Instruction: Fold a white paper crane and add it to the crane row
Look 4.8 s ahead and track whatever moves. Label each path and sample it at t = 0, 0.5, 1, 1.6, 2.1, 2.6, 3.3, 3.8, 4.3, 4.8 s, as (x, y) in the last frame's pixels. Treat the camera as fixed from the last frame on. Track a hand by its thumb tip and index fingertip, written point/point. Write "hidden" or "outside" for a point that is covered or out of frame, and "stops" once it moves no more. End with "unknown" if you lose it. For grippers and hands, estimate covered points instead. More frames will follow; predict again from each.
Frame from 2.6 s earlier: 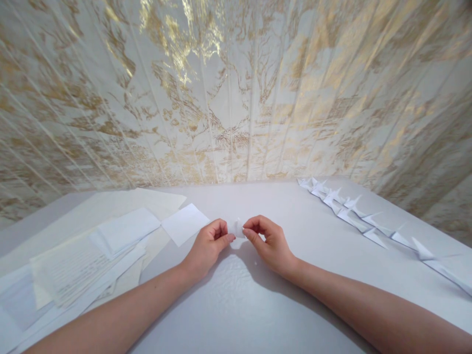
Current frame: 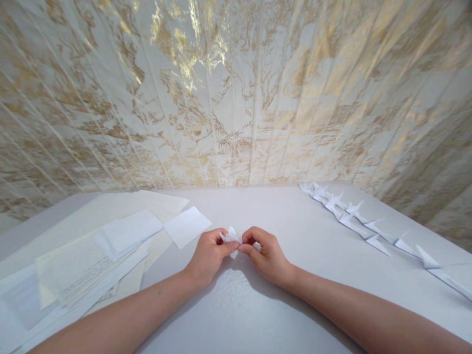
white paper crane: (233, 238) (234, 245) (236, 253) (235, 245) (233, 245) (237, 239) (235, 236) (236, 238) (237, 242) (237, 243)
left hand: (240, 245)/(233, 248) (239, 247)/(229, 247) (239, 236)/(233, 252) (241, 250)/(235, 245) (239, 250)/(237, 241) (240, 248)/(230, 239) (238, 243)/(233, 237) (236, 243)/(231, 242) (238, 247)/(234, 246) (242, 256)/(238, 247)
right hand: (239, 244)/(244, 250) (237, 253)/(241, 254) (239, 254)/(250, 260) (243, 255)/(248, 251) (245, 248)/(243, 248) (248, 243)/(246, 244) (242, 242)/(243, 248) (241, 243)/(243, 247) (244, 247)/(242, 245) (244, 244)/(247, 249)

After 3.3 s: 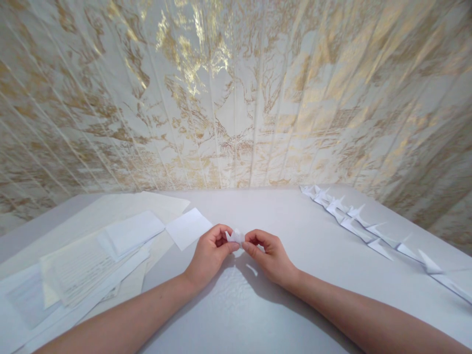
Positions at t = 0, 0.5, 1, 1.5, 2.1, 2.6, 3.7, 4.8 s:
left hand: (240, 245)/(234, 239) (238, 245)/(233, 244) (239, 249)/(235, 248) (243, 258)/(239, 249) (242, 255)/(236, 250) (245, 257)/(240, 257) (244, 247)/(235, 232) (240, 254)/(239, 245)
right hand: (244, 244)/(245, 250) (243, 245)/(245, 249) (245, 249)/(243, 247) (245, 246)/(249, 251) (246, 236)/(247, 252) (245, 241)/(250, 254) (240, 245)/(247, 248) (241, 255)/(241, 253)

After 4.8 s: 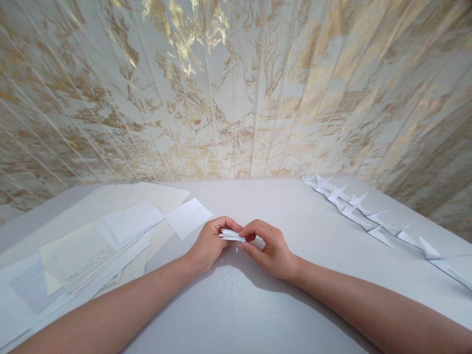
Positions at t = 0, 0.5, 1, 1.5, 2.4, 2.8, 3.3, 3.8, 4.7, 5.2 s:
white paper crane: (233, 235) (243, 230) (244, 231) stops
left hand: (240, 242)/(239, 234) (244, 241)/(236, 234) (238, 235)/(240, 225) (235, 234)/(238, 235) (232, 231)/(233, 237) (232, 231)/(234, 237) (232, 231)/(234, 238) (236, 232)/(238, 233) stops
right hand: (241, 243)/(241, 241) (242, 235)/(246, 238) (241, 238)/(245, 237) (241, 239)/(245, 240) (238, 241)/(245, 242) (238, 237)/(247, 243) (237, 237)/(246, 243) (242, 234)/(247, 239) (244, 235)/(239, 238) (247, 234)/(240, 237)

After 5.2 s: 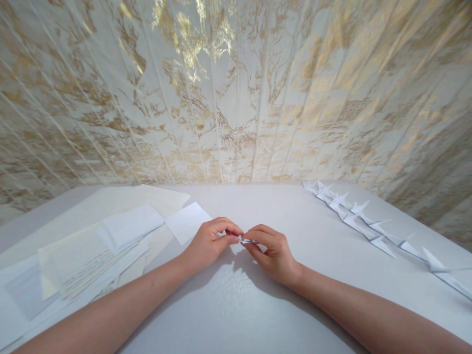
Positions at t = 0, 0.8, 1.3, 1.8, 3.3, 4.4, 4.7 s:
left hand: (238, 237)/(242, 239) (238, 233)/(240, 237) (238, 237)/(235, 244) (235, 238)/(238, 245) (238, 244)/(235, 246) (238, 235)/(237, 238) (236, 237)/(236, 238)

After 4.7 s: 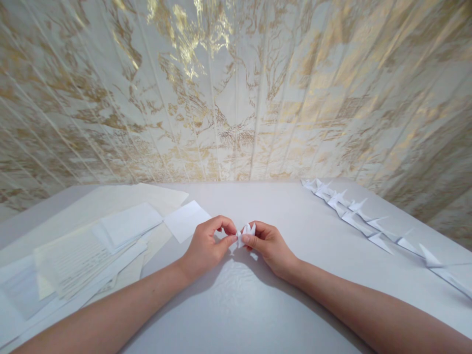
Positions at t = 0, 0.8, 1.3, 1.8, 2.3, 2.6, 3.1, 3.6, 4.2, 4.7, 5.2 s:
left hand: (234, 235)/(235, 236) (238, 238)/(235, 244) (235, 238)/(232, 242) (239, 241)/(238, 231) (240, 242)/(237, 240) (236, 240)/(233, 245) (229, 230)/(235, 225) (233, 231)/(236, 232) (233, 234)/(234, 239) stops
right hand: (241, 237)/(244, 240) (241, 238)/(241, 241) (240, 239)/(245, 244) (243, 238)/(248, 245) (240, 240)/(247, 246) (239, 242)/(247, 249) (241, 237)/(248, 242) stops

